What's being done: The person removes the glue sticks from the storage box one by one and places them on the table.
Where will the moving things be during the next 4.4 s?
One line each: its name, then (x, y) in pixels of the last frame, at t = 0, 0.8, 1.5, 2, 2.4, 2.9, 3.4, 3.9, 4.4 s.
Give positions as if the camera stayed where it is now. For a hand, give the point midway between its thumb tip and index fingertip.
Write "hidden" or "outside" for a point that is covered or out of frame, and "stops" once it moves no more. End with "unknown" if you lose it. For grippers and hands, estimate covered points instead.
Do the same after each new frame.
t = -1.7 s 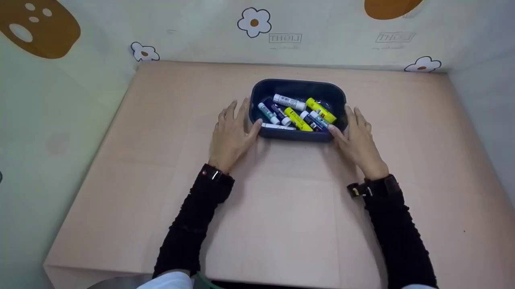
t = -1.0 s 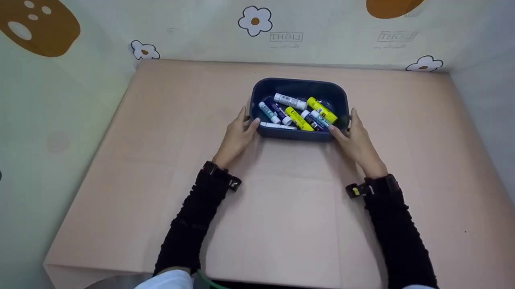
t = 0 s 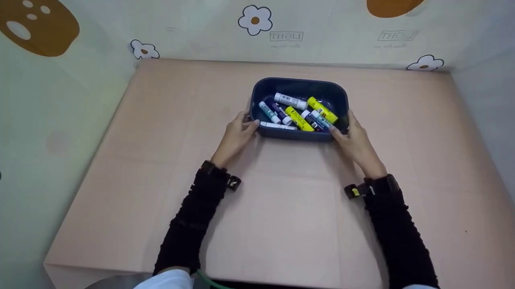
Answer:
dark blue plastic storage box: (299, 109) (297, 119) (297, 127) (298, 133) stops
yellow glue stick: (323, 110) (323, 110) (323, 110) (323, 110) (323, 110) (323, 110) (323, 110) (323, 110) (315, 122)
left hand: (252, 118) (249, 133) (248, 145) (247, 145) (246, 143) (245, 140) (251, 123) stops
right hand: (338, 119) (337, 126) (335, 138) (334, 146) (334, 146) (335, 140) (324, 128) (319, 134) (316, 135)

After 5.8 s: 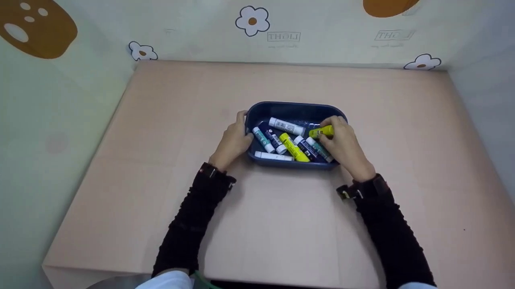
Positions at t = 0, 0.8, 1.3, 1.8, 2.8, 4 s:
yellow glue stick: (323, 132) (354, 122) (369, 136) (366, 149) (361, 150) (362, 150)
right hand: (319, 132) (358, 109) (363, 123) (356, 137) (352, 136) (314, 145)

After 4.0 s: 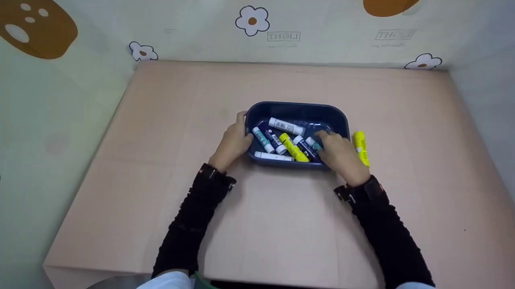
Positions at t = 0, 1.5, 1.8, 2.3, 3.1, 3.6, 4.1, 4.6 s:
teal and white glue stick: (316, 146) (376, 136) (380, 148) (375, 149) stops
right hand: (314, 145) (368, 139) (374, 150) (369, 152) (372, 146) (358, 127) (322, 137) (307, 149)

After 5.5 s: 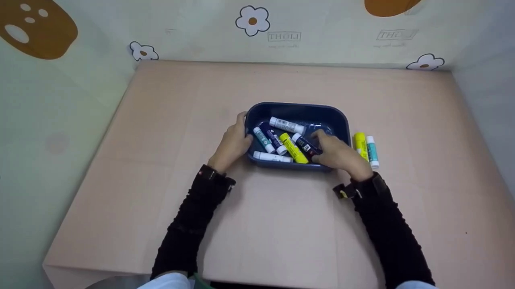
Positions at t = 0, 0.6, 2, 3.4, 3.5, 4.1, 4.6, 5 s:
dark purple glue stick with white base: (307, 148) (313, 135) (383, 132) (378, 152) (378, 152) stops
right hand: (309, 149) (317, 134) (385, 115) (375, 137) (375, 137) (375, 127) (349, 122) (306, 141)

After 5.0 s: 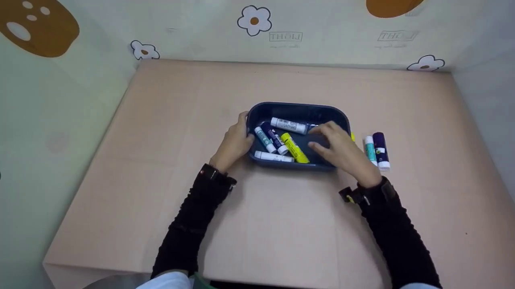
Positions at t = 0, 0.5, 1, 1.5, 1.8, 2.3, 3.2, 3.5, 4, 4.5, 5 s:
yellow glue stick: (295, 149) (293, 147) (298, 145) (307, 140) (315, 129) (351, 117) (400, 139) (399, 146) (387, 151) (385, 151) (382, 148)
right hand: (307, 141) (291, 159) (291, 157) (303, 146) (313, 133) (349, 118) (390, 130) (390, 138) (385, 144) (383, 142) (378, 135)

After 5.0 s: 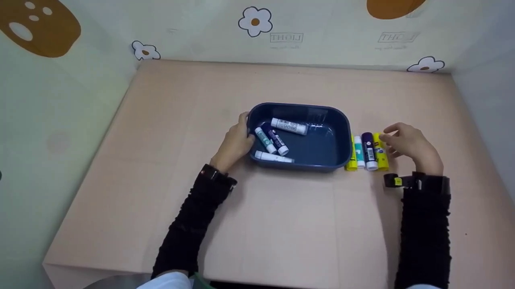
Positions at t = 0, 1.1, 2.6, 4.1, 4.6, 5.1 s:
white glue stick: (274, 157) (274, 157) (279, 159) (268, 142) (238, 122) (204, 125)
left hand: (247, 126) (248, 126) (274, 153) (265, 140) (229, 121) (197, 126)
right hand: (378, 136) (340, 127) stops

